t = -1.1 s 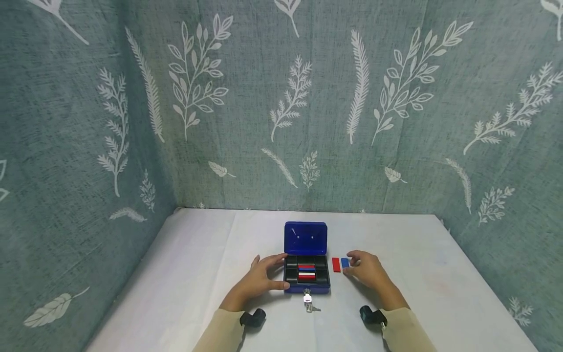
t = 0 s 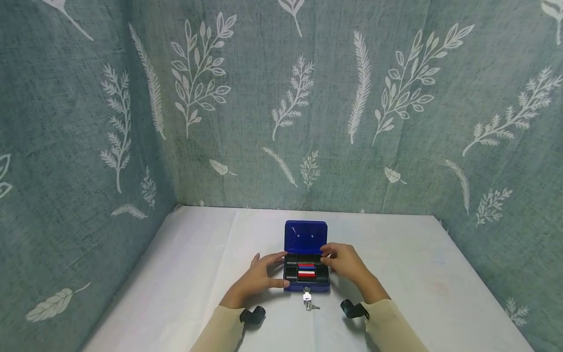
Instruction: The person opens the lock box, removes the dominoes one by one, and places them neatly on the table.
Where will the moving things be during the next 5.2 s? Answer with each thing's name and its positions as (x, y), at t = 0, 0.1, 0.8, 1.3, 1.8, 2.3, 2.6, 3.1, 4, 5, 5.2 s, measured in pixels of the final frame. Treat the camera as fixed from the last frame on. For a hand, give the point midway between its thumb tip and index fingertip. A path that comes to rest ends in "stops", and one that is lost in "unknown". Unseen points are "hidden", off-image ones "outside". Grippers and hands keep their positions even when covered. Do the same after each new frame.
red domino: (306, 265) (306, 265) (306, 265) (305, 266) (305, 265) (305, 262) (306, 260) (309, 258) (321, 255) (336, 255) (339, 256)
right hand: (313, 255) (310, 254) (297, 259) (297, 263) (298, 262) (298, 256) (299, 255) (303, 253) (314, 250) (330, 251) (333, 252)

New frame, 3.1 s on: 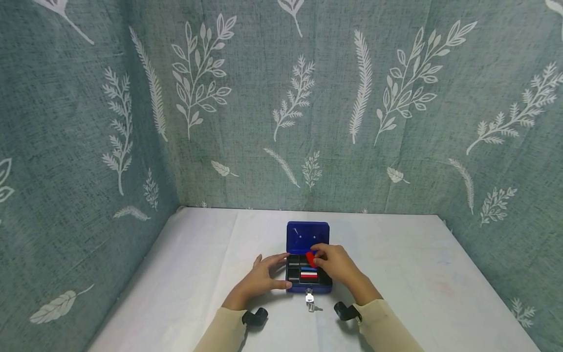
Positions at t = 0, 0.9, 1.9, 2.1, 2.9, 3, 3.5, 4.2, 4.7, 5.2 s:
red domino: (311, 259) (323, 256) (338, 256) (341, 257) (354, 260) (355, 260) (357, 262) stops
right hand: (305, 254) (316, 250) (332, 251) (336, 253) (347, 255) (348, 255) stops

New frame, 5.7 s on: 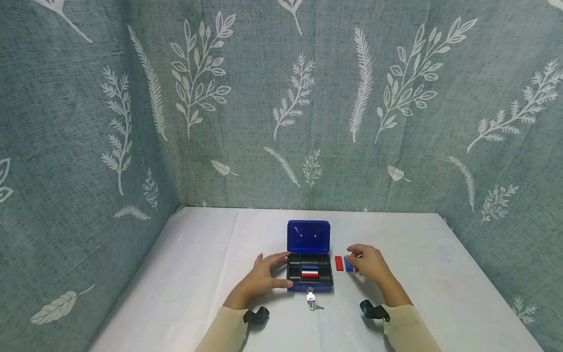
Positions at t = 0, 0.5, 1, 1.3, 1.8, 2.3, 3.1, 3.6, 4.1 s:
right hand: (340, 253) (324, 255) (312, 257) (304, 259) (300, 263) (301, 265) (301, 267) (301, 266) (305, 255)

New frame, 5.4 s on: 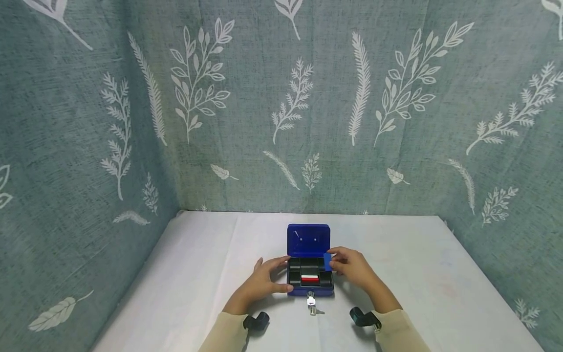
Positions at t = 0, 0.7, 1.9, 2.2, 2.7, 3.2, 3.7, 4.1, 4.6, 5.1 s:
blue domino: (327, 262) (341, 263) (358, 264) (362, 265) (365, 266) stops
right hand: (321, 257) (334, 257) (352, 259) (355, 260) (358, 261) (362, 262) stops

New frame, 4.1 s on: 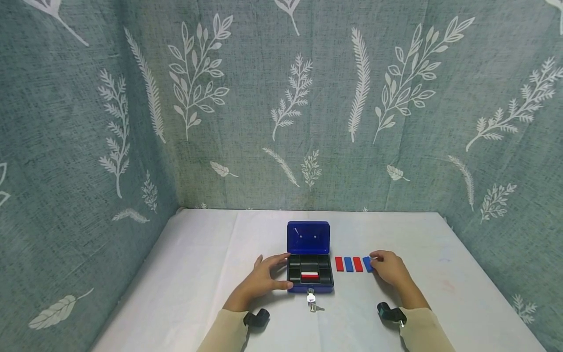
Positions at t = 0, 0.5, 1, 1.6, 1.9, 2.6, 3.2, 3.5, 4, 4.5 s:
right hand: (363, 259) (360, 261) (361, 261) (357, 257) (346, 258) (327, 260) (313, 263) (308, 264) (302, 264) (296, 269)

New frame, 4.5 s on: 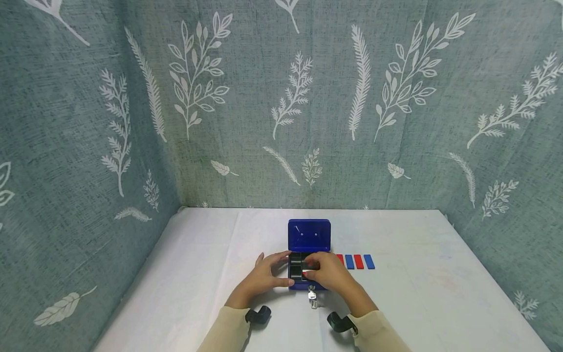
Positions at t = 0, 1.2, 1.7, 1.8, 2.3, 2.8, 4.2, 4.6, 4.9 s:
red domino: (306, 274) (306, 273) (307, 272) (307, 272) (310, 270) (313, 264) (320, 260) (325, 259) (330, 258)
right hand: (297, 267) (296, 265) (299, 266) (299, 266) (301, 262) (305, 253) (314, 252) (319, 252) (324, 252)

